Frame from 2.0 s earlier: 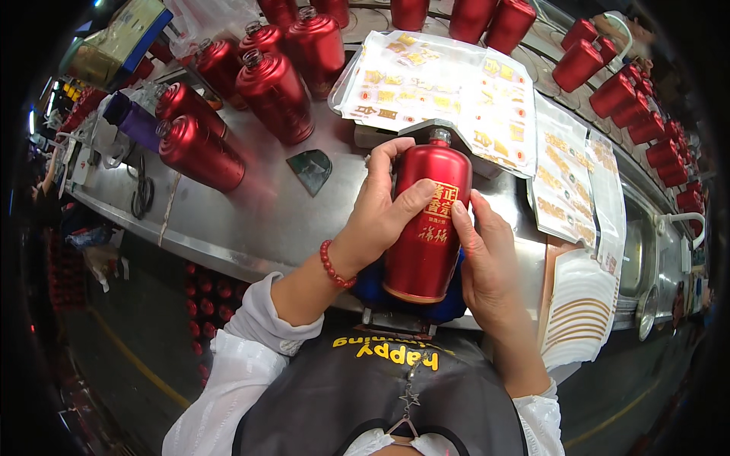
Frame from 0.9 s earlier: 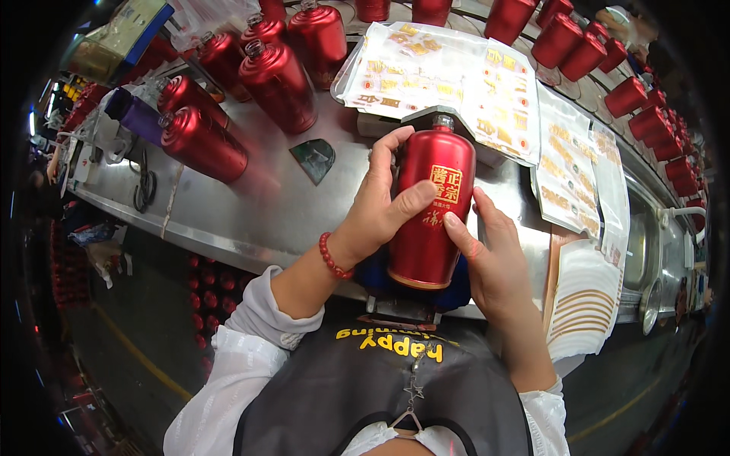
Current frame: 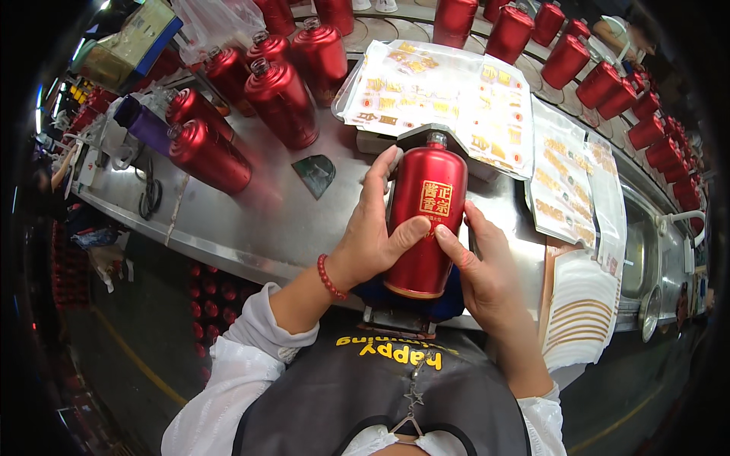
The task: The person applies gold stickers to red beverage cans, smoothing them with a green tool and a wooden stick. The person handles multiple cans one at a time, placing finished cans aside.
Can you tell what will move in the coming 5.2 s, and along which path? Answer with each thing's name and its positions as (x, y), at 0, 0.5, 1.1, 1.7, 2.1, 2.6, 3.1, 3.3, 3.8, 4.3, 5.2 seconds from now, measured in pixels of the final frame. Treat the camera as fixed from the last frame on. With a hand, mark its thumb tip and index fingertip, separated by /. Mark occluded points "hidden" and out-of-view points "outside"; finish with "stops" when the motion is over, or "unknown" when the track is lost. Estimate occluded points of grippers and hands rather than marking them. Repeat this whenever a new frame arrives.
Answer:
red bottle with square gold label: (425, 220) (427, 213) (425, 217) (425, 212) (429, 212) (430, 212) (425, 218) (454, 217) (338, 243) (144, 166) (154, 151)
dark green scraper: hidden hidden (503, 257) (455, 170) (443, 203) (456, 256) (422, 234) (486, 289) (501, 285) (463, 250) (474, 242)
left hand: (428, 223)/(391, 152) (425, 312)/(458, 254) (447, 250)/(472, 196) (420, 287)/(392, 210) (423, 288)/(396, 215) (402, 321)/(424, 256) (394, 168)/(405, 142) (455, 128)/(457, 146) (258, 165)/(283, 157) (130, 134)/(129, 142) (154, 194)/(147, 194)
right hand: (461, 258)/(435, 229) (480, 255)/(478, 216) (492, 259)/(514, 245) (454, 179)/(457, 158) (438, 205)/(432, 191) (447, 270)/(449, 246) (439, 245)/(434, 234) (458, 295)/(459, 274) (497, 288)/(505, 270) (455, 250)/(467, 245) (466, 238)/(480, 238)

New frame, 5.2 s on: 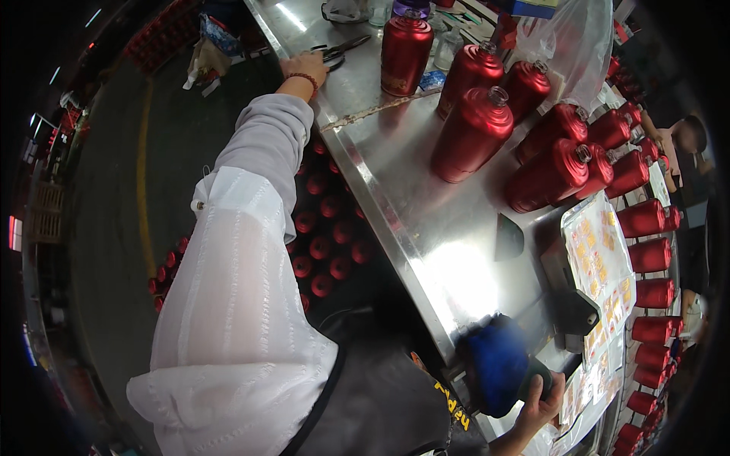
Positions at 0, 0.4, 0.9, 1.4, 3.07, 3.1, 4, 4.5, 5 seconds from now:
embossed red bottle: hidden hidden hidden hidden (564, 392) (552, 390) (548, 357) (542, 355) (540, 356)
dark green scraper: (536, 380) (540, 385) (544, 400) hidden (561, 403) (562, 403) hidden hidden hidden
left hand: (326, 67)/(317, 58) (434, 46)/(434, 40) (475, 75)/(475, 71) (490, 88)/(482, 73) (583, 398)/(603, 350) (576, 389)/(586, 350) (569, 324)/(569, 318) (562, 338)/(561, 319) (562, 342)/(561, 317)
right hand: (537, 375)/(540, 380) (538, 378)/(538, 382) (552, 401)/(565, 386) (548, 403)/(554, 392) (622, 377)/(610, 355) (604, 375)/(589, 354) (610, 321)/(611, 308) (599, 232)/(598, 214) (611, 211)/(614, 212)

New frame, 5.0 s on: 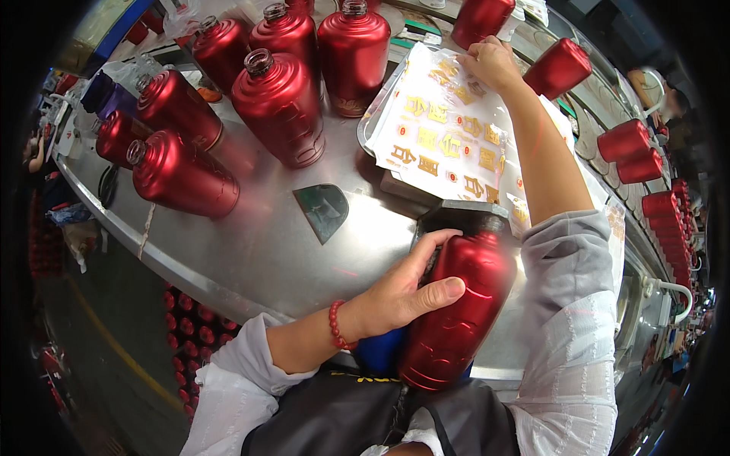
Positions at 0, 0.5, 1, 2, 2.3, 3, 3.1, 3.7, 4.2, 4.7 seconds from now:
dark green scraper: hidden hidden (638, 280) (565, 292) (564, 278) (558, 239) (579, 258) (576, 365) (528, 283) (524, 278)
gold two-character sticker: (462, 78) (492, 98) (541, 280) (480, 226) (470, 241) (480, 276) (477, 289) (534, 342) (477, 299) (471, 296)
small gold sticker piece: hidden hidden hidden (525, 282) (526, 126) hidden hidden hidden hidden hidden
left hand: (462, 285)/(462, 233) (444, 264)/(434, 206) (603, 240)/(584, 218) (501, 173)/(500, 169) (484, 189)/(497, 171) (495, 237)/(485, 229) (496, 255)/(484, 246) (430, 359)/(438, 297) (467, 337)/(437, 228) (456, 306)/(436, 220)
right hand: (461, 58)/(468, 56) (522, 91)/(527, 85) (605, 272)/(613, 221) (539, 290)/(544, 288) (536, 122)/(531, 119) (521, 227)/(525, 220) (547, 239)/(544, 221) (551, 347)/(557, 344) (497, 269)/(508, 267) (491, 266)/(506, 265)

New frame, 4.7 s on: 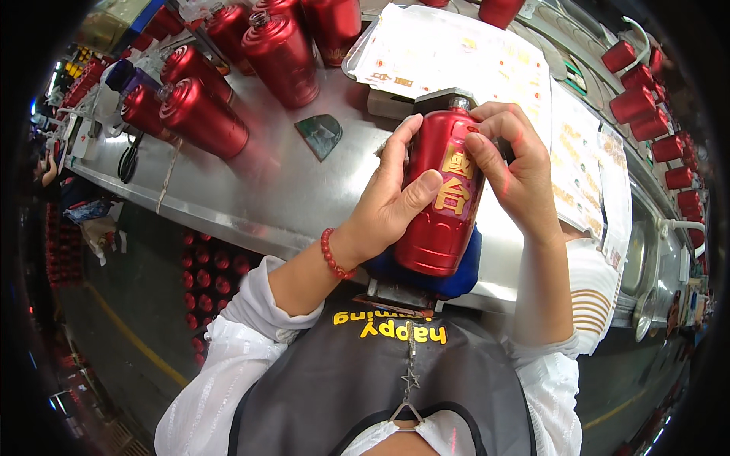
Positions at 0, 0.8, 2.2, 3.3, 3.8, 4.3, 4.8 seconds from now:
dark green scraper: (503, 150) (502, 150) (497, 170) (517, 160) (509, 159) (517, 157) (509, 142)
left hand: (440, 179)/(414, 120) (443, 190)/(419, 127) (440, 130)/(430, 111) (451, 127)/(439, 115) (452, 130)/(456, 118) (463, 134)/(468, 126) (457, 164)/(429, 114)
right hand: (466, 141)/(481, 140) (465, 137)/(481, 143) (469, 160)/(484, 130) (497, 157)/(504, 124) (508, 125)/(493, 119) (479, 157)/(485, 136) (472, 133)/(484, 136)

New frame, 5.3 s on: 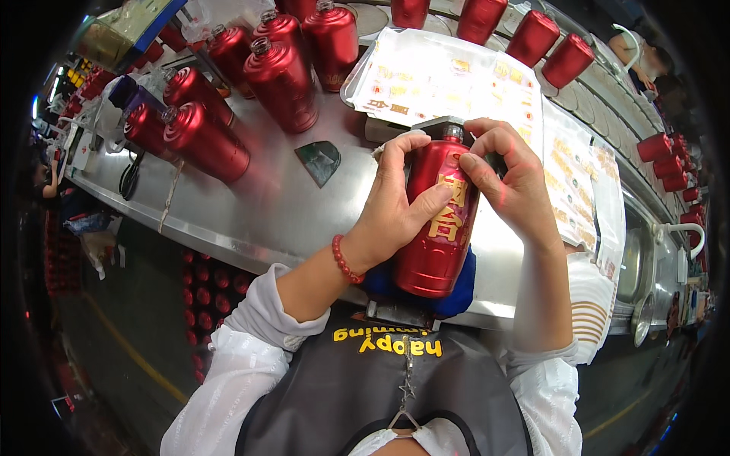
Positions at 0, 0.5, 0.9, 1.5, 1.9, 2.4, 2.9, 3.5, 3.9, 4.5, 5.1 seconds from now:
dark green scraper: (494, 164) (513, 173) (494, 179) (516, 174) (497, 181) (510, 172) (511, 170) (512, 168) (513, 166) (450, 171) (484, 224)
left hand: (448, 192)/(422, 144) (449, 197)/(466, 159) (448, 158)/(446, 144) (445, 153)/(439, 144) (453, 158)/(446, 139) (450, 148)/(446, 140) (443, 146)/(444, 140) (445, 167)/(447, 146) (433, 188)/(457, 165) (402, 199)/(410, 164) (451, 212)/(466, 152)
right hand: (464, 161)/(475, 163) (496, 165)/(492, 140) (476, 204)/(467, 162) (512, 168)/(509, 141) (490, 153)/(487, 148) (516, 176)/(506, 142) (492, 210)/(467, 169) (492, 200)/(474, 158) (514, 152)/(521, 130) (457, 188)/(457, 167) (491, 201)/(484, 199)

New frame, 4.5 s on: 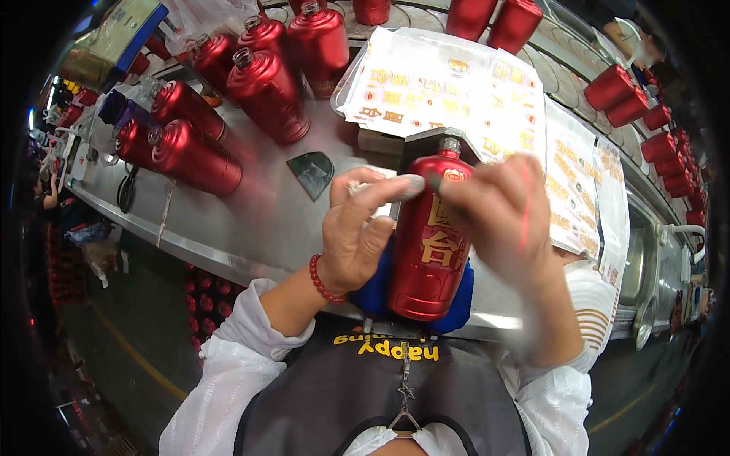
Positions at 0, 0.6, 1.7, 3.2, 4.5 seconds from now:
dark green scraper: (445, 192) (482, 240) (483, 271) (481, 266) (493, 239)
left hand: (394, 222)/(403, 182) (446, 235)/(462, 169) (430, 243)/(444, 229) (434, 259)/(450, 238) (417, 249)/(424, 245)
right hand: (453, 208)/(452, 188) (489, 216)/(482, 213) (486, 255)/(486, 252) (476, 249)/(475, 245) (462, 258)/(460, 244)

